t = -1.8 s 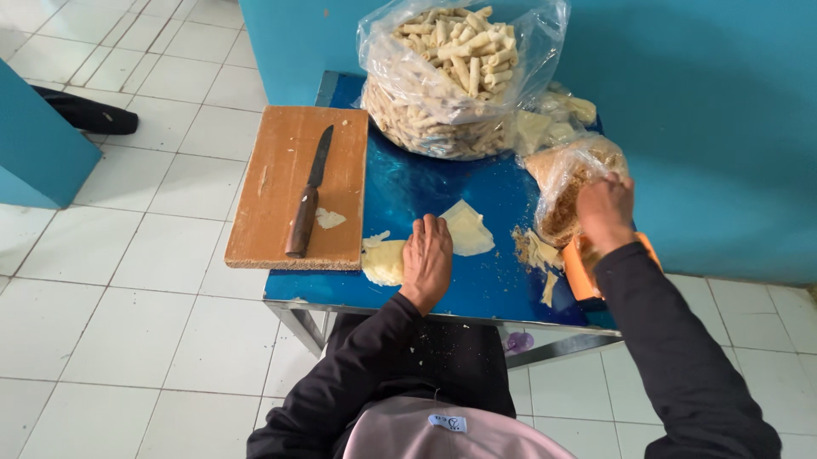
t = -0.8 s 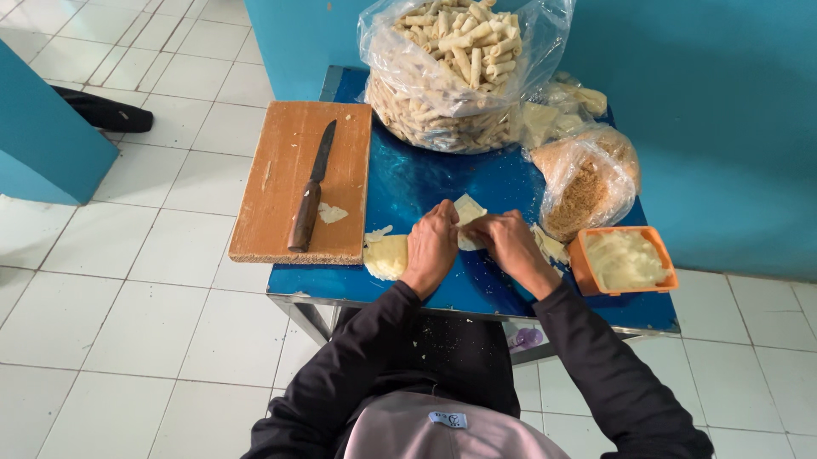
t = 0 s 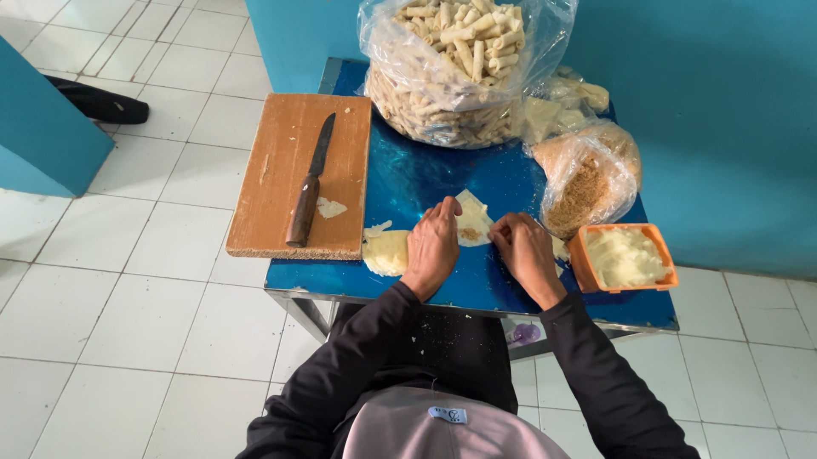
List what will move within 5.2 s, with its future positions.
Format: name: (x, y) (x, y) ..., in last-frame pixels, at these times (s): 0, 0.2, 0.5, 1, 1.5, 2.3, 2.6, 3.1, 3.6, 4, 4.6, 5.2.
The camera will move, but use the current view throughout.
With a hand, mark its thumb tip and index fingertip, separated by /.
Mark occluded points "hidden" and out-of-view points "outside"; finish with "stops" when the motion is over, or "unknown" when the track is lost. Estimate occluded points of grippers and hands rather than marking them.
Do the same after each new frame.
pale spring roll wrapper: (471, 219) (471, 220) (472, 219) (468, 217) (470, 215) (473, 215) (472, 214) (473, 216) (472, 201) (474, 196) (549, 30) hidden
left hand: (450, 219)/(454, 212) (454, 217)/(455, 209) (460, 226)/(462, 205) (461, 247)/(466, 228) (455, 219)/(462, 217) (463, 225)/(461, 220) (461, 218)/(460, 218) (455, 218)/(460, 217) (457, 224)/(448, 202) (458, 222)/(448, 204) (449, 222)/(454, 200) (448, 218)/(456, 202)
right hand: (491, 231)/(498, 230) (492, 231)/(499, 229) (488, 228)/(487, 220) (483, 228)/(487, 222) (479, 223)/(476, 218) (475, 225)/(477, 221) (473, 230)/(477, 223) (482, 231)/(473, 220) (496, 216)/(473, 189) (476, 199)/(476, 164) (564, 29)/(567, 5) (589, 189)/(590, 199)

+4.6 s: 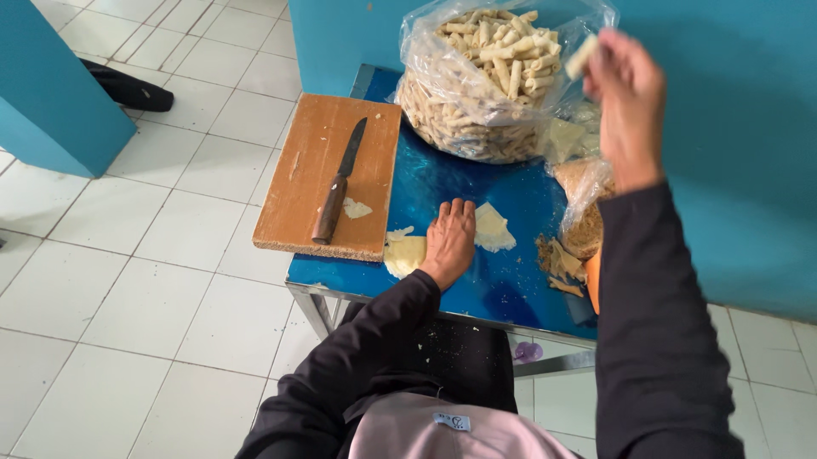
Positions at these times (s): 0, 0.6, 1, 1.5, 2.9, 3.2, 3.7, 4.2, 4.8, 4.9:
pale spring roll wrapper: (492, 228) (491, 229) (490, 229) (488, 229) (490, 228) (491, 222) (490, 226) (492, 221) (491, 214) (489, 211)
left hand: (463, 234)/(470, 213) (463, 230)/(472, 214) (468, 229)/(471, 209) (475, 229)/(480, 212) (484, 253)/(485, 234) (475, 225)/(482, 224) (482, 235)/(481, 229) (485, 225)/(480, 221) (476, 214)/(481, 212) (465, 215)/(474, 202)
right hand: (595, 56)/(600, 34) (604, 213)/(604, 223) (601, 216)/(597, 226) (493, 235)/(487, 230) (501, 238)/(501, 234) (500, 225)/(503, 224) (489, 236)/(493, 232) (493, 231)/(494, 226) (500, 231)/(494, 214) (503, 226)/(493, 204)

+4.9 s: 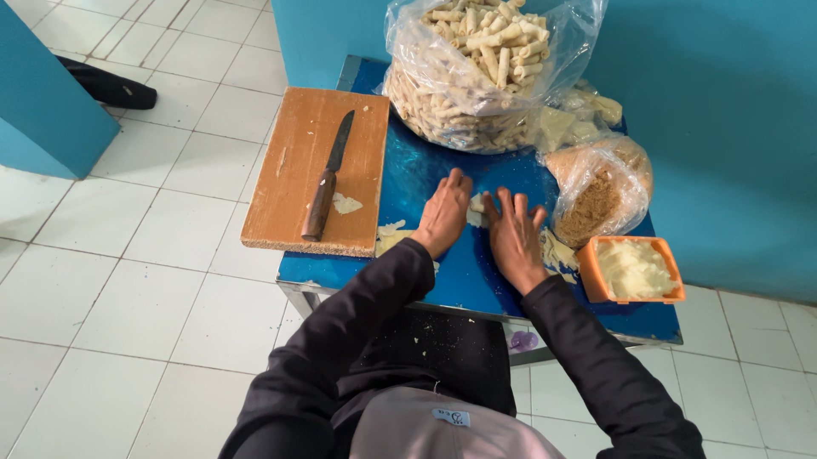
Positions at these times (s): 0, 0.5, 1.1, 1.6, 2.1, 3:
pale spring roll wrapper: (481, 201) (483, 197) (550, 4) hidden hidden hidden
pale spring roll wrapper: (476, 218) (476, 218) (486, 211) (467, 242) (466, 245) (474, 244)
left hand: (457, 206)/(466, 193) (457, 215)/(460, 197) (482, 206)/(480, 188) (452, 232)/(454, 199) (444, 238)/(443, 200) (457, 229)/(459, 203)
right hand: (496, 216)/(485, 194) (482, 197)/(480, 165) (612, 11)/outside (573, 205)/(584, 206) (553, 207)/(551, 210) (489, 248)/(491, 240)

